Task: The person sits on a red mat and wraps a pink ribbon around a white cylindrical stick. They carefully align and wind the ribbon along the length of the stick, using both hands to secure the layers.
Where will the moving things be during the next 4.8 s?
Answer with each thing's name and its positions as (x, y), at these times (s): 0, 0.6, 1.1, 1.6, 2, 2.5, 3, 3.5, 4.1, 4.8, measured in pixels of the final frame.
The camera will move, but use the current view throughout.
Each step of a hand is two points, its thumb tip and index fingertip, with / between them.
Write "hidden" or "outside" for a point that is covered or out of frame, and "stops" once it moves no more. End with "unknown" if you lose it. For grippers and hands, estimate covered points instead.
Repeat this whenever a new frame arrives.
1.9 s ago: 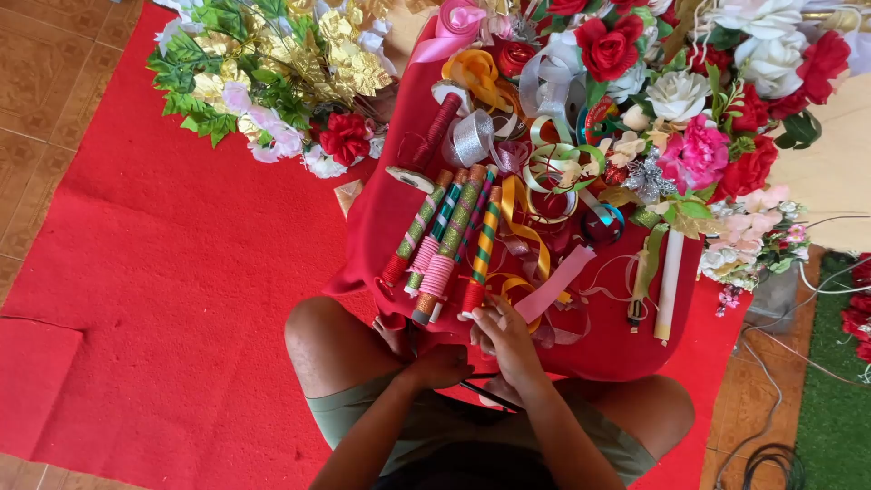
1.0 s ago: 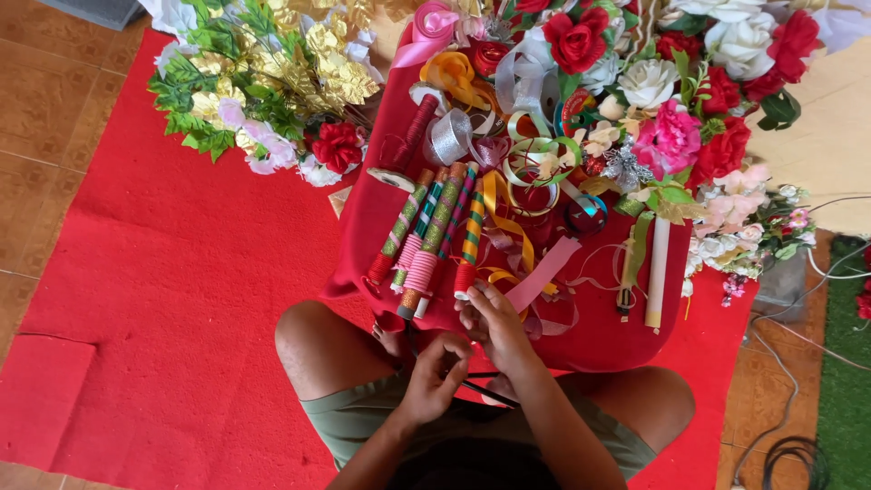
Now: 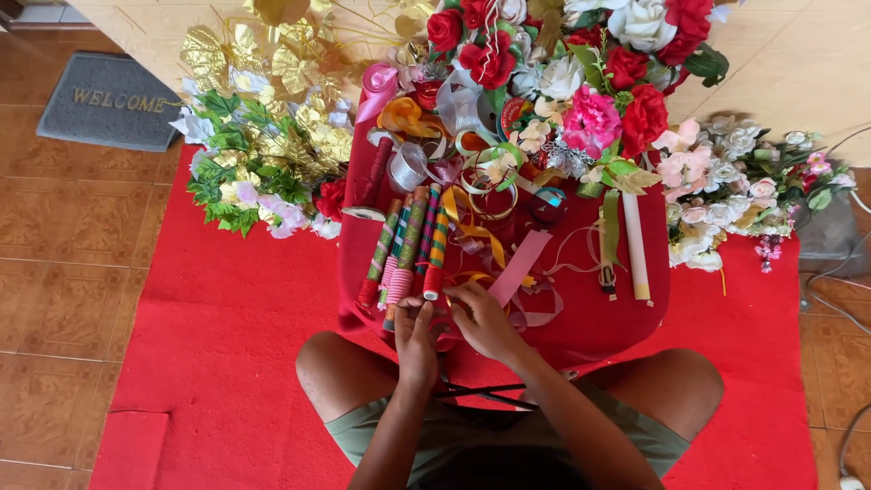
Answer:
white cylindrical stick: (636, 245) (636, 245) (636, 245) (636, 245) (636, 245) (636, 245) (635, 243) (648, 261) (528, 330) (484, 395)
left hand: (427, 306)/(421, 306) (424, 307)/(417, 292) (427, 311)/(419, 296) (443, 329)/(428, 310) (445, 350)/(442, 338) (469, 362)/(471, 354) (496, 379)/(488, 375) (489, 383)/(497, 376) (518, 338)/(540, 310) (509, 395)/(502, 407)
right hand: (451, 305)/(440, 293) (441, 313)/(441, 292) (524, 268)/(537, 253) (558, 267)/(564, 247) (489, 310)/(482, 295) (426, 342)/(424, 306) (632, 283)/(651, 268) (665, 302)/(658, 297) (546, 387)/(530, 379) (519, 444)/(522, 368)

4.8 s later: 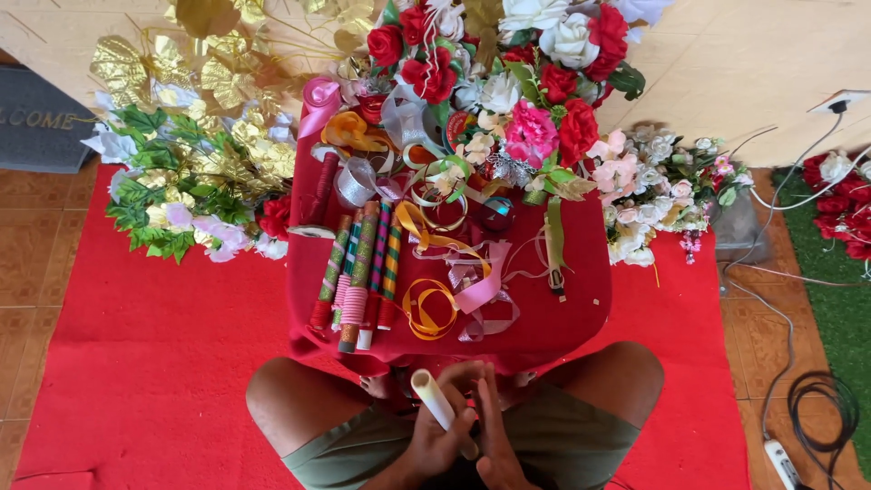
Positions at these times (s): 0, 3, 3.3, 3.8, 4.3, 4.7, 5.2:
white cylindrical stick: (444, 412) (591, 343) (591, 343) (591, 343) (591, 343) (575, 258) (553, 275)
left hand: (469, 409)/(464, 422) (616, 389)/(666, 339) (513, 300)/(549, 278) (488, 140)/(549, 126) (478, 156)/(540, 168) (441, 319)/(458, 309) (483, 353)/(495, 353)
right hand: (482, 458)/(481, 380) (541, 409)/(566, 379) (488, 246)/(486, 215) (531, 129)/(465, 120) (523, 179)/(475, 139) (550, 297)/(560, 279) (535, 324)/(554, 298)

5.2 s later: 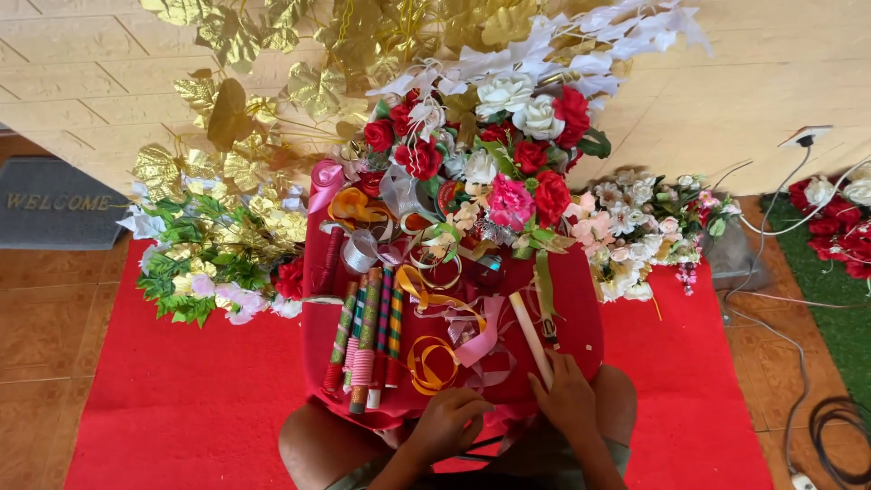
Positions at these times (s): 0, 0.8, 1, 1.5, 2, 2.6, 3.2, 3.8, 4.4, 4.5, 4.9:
white cylindrical stick: (532, 340) (449, 371) (420, 395) (421, 415) (416, 410) (419, 407) (429, 403) (450, 411) (434, 454) (427, 474) outside
olive green ribbon strip: (543, 287) (543, 287) (543, 287) (540, 264) (523, 292) (548, 310) (586, 308) (571, 297) stops
left hand: (481, 410)/(491, 409) (438, 349)/(455, 344) (413, 369)/(432, 363) (419, 386)/(435, 374) (415, 386)/(429, 376) (416, 385)/(430, 376) (424, 388)/(436, 379) (448, 399)/(458, 391) (455, 404)/(457, 417) (444, 402)/(447, 415) (407, 435)/(409, 457)
right hand: (532, 375)/(549, 348) (504, 352)/(502, 334) (515, 286)/(525, 265) (507, 280)/(518, 259) (522, 319)/(525, 310) (568, 309)/(568, 289) (611, 287)/(643, 264) (609, 275)/(612, 281) (472, 462)/(470, 449) (471, 467)/(465, 464) outside

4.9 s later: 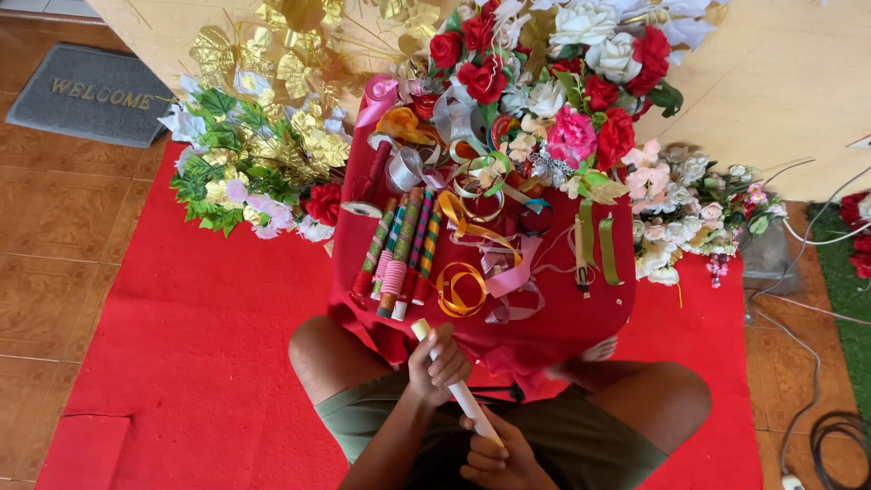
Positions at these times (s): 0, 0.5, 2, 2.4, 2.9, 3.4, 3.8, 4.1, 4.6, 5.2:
white cylindrical stick: (459, 388) (459, 361) (442, 322) (438, 327) (474, 381) (465, 410) (468, 401) (464, 405) (461, 423) (464, 429)
sheer glittery pink ribbon: (513, 305) (513, 305) (727, 172) (564, 304) (514, 323) (517, 342) (510, 353) (500, 372) (486, 401) (489, 406)
left hand: (438, 332)/(437, 352) (476, 344)/(475, 354) (472, 322)/(476, 310) (477, 327)/(475, 315) (481, 365)/(490, 368) (490, 388)/(485, 382) (493, 376)/(491, 359) (496, 386)/(489, 376) (495, 417)/(491, 414) (501, 425)/(498, 427)
right hand: (481, 410)/(471, 426) (492, 387)/(482, 380) (755, 33)/(743, 10) (565, 249)/(549, 233) (540, 320)/(545, 315) (538, 334)/(556, 339) (510, 362)/(527, 364) (506, 386)/(513, 377) (489, 421)/(489, 409) (493, 421)/(507, 419)

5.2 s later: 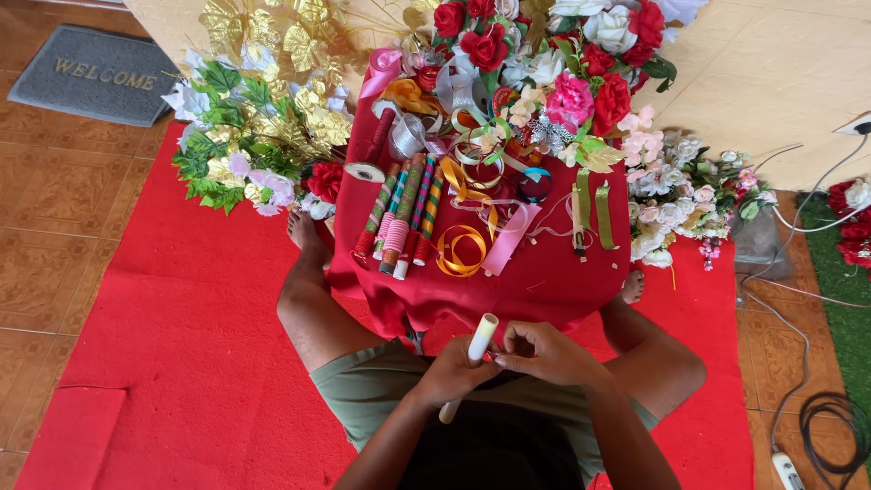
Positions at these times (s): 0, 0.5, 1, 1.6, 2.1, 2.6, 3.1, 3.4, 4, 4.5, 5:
white cylindrical stick: (468, 367) (469, 370) (466, 368) (474, 364) (476, 355) (488, 323) (499, 291) (503, 293) (503, 297) (508, 302) (499, 300)
sheer glittery pink ribbon: (491, 354) (495, 354) (493, 351) (511, 326) (507, 316) (518, 277) (521, 250) (523, 252) (526, 258) (529, 264) (524, 265)
left hand: (504, 363)/(502, 365) (506, 364)/(503, 369) (504, 362)/(504, 365) (483, 337)/(488, 334) (496, 339)/(490, 307) (508, 312)/(488, 270) (515, 285)/(508, 237) (513, 287)/(510, 239) (511, 288)/(514, 242) (516, 291)/(522, 246) (510, 289)/(524, 251)
right hand: (497, 360)/(510, 358) (498, 362)/(504, 360) (501, 356)/(506, 358) (517, 329)/(508, 314) (513, 318)/(510, 314) (520, 281)/(529, 257) (526, 249)/(527, 235) (526, 251)/(526, 235) (527, 260)/(527, 242) stops

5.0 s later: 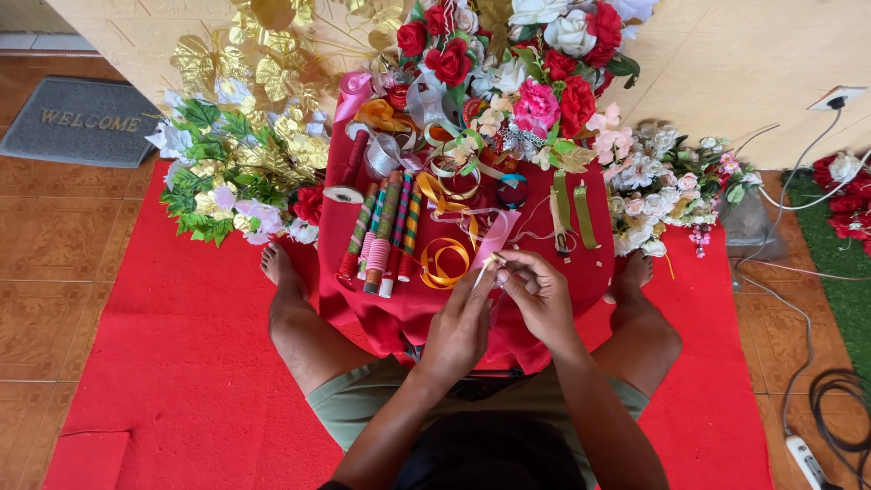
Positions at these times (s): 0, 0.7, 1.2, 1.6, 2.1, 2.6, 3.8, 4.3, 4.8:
white cylindrical stick: (475, 313) (470, 315) (469, 323) (465, 329) (463, 330) (457, 329) (456, 316) stops
sheer glittery pink ribbon: (498, 276) (492, 279) (494, 290) (493, 290) (499, 288) (509, 290) (505, 290) (501, 295) (498, 299)
left hand: (486, 301)/(495, 263) (481, 299)/(487, 259) (484, 309)/(478, 257) (495, 310)/(484, 251) (484, 315)/(470, 260) (478, 313)/(463, 256) (457, 294)/(467, 271) (465, 298)/(473, 279) (478, 307)/(478, 287)
right hand: (501, 274)/(502, 252) (496, 274)/(496, 252) (494, 279)/(495, 255) (494, 283)/(496, 259) (499, 287)/(504, 267) (500, 297)/(502, 280) (514, 294)/(515, 302) (510, 304)/(514, 306) (507, 308)/(512, 309)

